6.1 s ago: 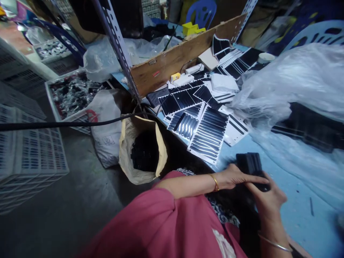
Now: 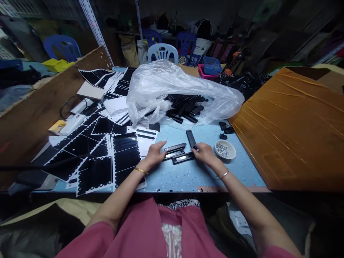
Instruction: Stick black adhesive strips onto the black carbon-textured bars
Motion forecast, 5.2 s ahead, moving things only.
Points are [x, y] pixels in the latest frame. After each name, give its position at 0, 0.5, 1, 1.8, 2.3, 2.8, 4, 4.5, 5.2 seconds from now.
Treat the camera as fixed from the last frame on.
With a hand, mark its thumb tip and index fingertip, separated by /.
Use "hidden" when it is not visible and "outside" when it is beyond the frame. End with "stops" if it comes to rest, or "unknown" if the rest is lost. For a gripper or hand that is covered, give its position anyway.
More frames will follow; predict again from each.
black carbon-textured bar: [183, 158] [177, 170] [177, 171] [175, 173] stops
black carbon-textured bar: [174, 154] [173, 159] [176, 164] [176, 163] [174, 164] [174, 164] [174, 164] [174, 164] [176, 167]
black carbon-textured bar: [175, 148] [176, 147] [176, 147] [176, 147] [175, 147] [175, 150] [174, 159] [174, 159] [176, 162]
black carbon-textured bar: [191, 140] [191, 139] [191, 139] [191, 139] [191, 139] [191, 139] [182, 142] [179, 146] [177, 157]
left hand: [164, 153]/[168, 146] [164, 161]/[165, 160] [164, 163]/[166, 162] [164, 165]/[166, 164] [166, 151]/[165, 145] [166, 147]/[166, 144] [164, 146]/[166, 144] [171, 140]/[170, 141] [171, 177]/[171, 155]
right hand: [192, 150]/[194, 148] [186, 173]/[184, 167] [186, 172]/[188, 170] [187, 178]/[188, 170] [192, 153]/[190, 150] [185, 148]/[186, 148] [185, 149]/[186, 150] [184, 154]/[184, 150] [189, 155]/[183, 157]

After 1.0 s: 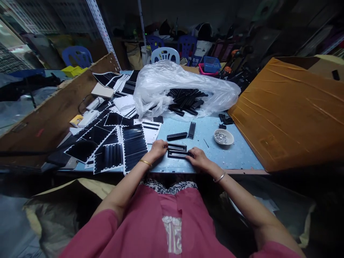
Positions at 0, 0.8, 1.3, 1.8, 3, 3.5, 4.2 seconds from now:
black carbon-textured bar: [177, 136] [177, 136] [177, 136] [177, 139] [176, 147] stops
black carbon-textured bar: [192, 130] [192, 130] [192, 130] [192, 130] [183, 131] [180, 134] [178, 143]
left hand: [166, 149]/[168, 148] [167, 151]/[168, 150] [169, 139]/[167, 134] [168, 136]/[169, 134] [167, 135]/[168, 133] [173, 128]/[171, 129] [173, 160]/[173, 141]
right hand: [187, 156]/[188, 156] [188, 161]/[188, 155] [192, 141]/[191, 138] [186, 136]/[187, 137] [185, 136]/[187, 139] [185, 141]/[184, 138] [189, 140]/[183, 143]

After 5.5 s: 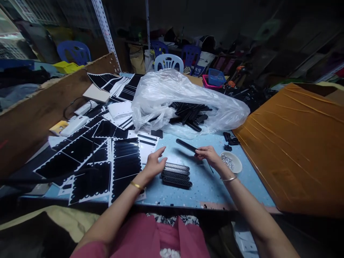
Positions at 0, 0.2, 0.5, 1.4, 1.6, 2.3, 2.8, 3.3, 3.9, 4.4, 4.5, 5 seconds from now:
black carbon-textured bar: [187, 146] [180, 159] [180, 164] [177, 162] stops
left hand: [166, 158]/[166, 147] [169, 151]/[172, 147] [169, 158]/[173, 158] [165, 162]/[165, 157] [164, 166]/[162, 159] [164, 174]/[163, 163] [164, 176]/[164, 165] [165, 175]/[165, 163] [168, 173]/[170, 164] [172, 170]/[175, 170] [172, 169]/[175, 170] [169, 163]/[173, 160]
right hand: [194, 150]/[195, 155] [188, 162]/[191, 167] [191, 159]/[191, 166] [197, 160]/[194, 156] [219, 162]/[216, 157] [227, 162]/[225, 164] [228, 162]/[227, 163] [180, 168]/[177, 168] [181, 164]/[177, 165] [186, 164]/[183, 162] [188, 163]/[185, 161] [191, 173]/[184, 166]

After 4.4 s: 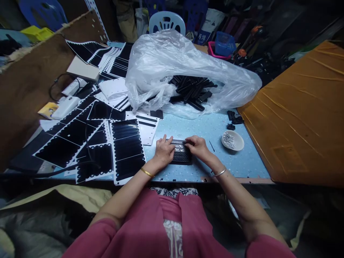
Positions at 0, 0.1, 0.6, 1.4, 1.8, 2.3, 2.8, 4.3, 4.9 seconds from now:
left hand: [173, 150]/[176, 149] [173, 149]/[176, 150] [170, 144]/[173, 140] stops
right hand: [187, 144]/[184, 142] [189, 142]/[186, 141] [192, 152]/[185, 145] [192, 144]/[188, 139] [187, 145]/[184, 145] [191, 143]/[186, 140] [197, 151]/[190, 142] [192, 145]/[187, 144] [190, 141]/[191, 141]

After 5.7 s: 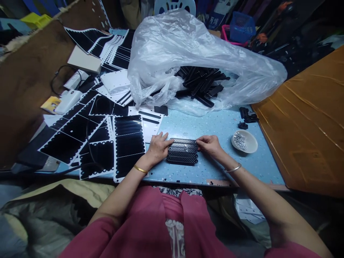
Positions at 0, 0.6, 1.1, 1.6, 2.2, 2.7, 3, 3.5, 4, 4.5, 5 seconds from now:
left hand: [166, 145]/[175, 141] [163, 145]/[175, 141] [160, 147]/[174, 141] [168, 142]/[174, 141] [166, 142]/[171, 139] [166, 145]/[173, 142] [170, 140]/[172, 141] [170, 139]/[171, 141] [172, 138]/[172, 141] [171, 136]/[172, 139] [165, 146]/[173, 140]

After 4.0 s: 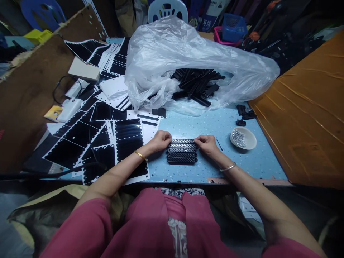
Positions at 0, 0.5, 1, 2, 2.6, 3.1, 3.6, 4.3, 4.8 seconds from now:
left hand: [171, 139]/[171, 142] [170, 137]/[171, 140] [164, 148]/[172, 141] [159, 147]/[170, 140] [157, 145]/[169, 139] [158, 143]/[170, 140] [167, 147]/[174, 143] [174, 150]/[181, 147] [162, 151]/[172, 146]
right hand: [194, 140]/[194, 143] [194, 140]/[194, 143] [194, 141]/[194, 143] [194, 139]/[193, 141] [194, 139]/[194, 141] [195, 138]/[193, 141] [196, 144]/[191, 142] [200, 153]/[190, 147] [203, 154]/[196, 146]

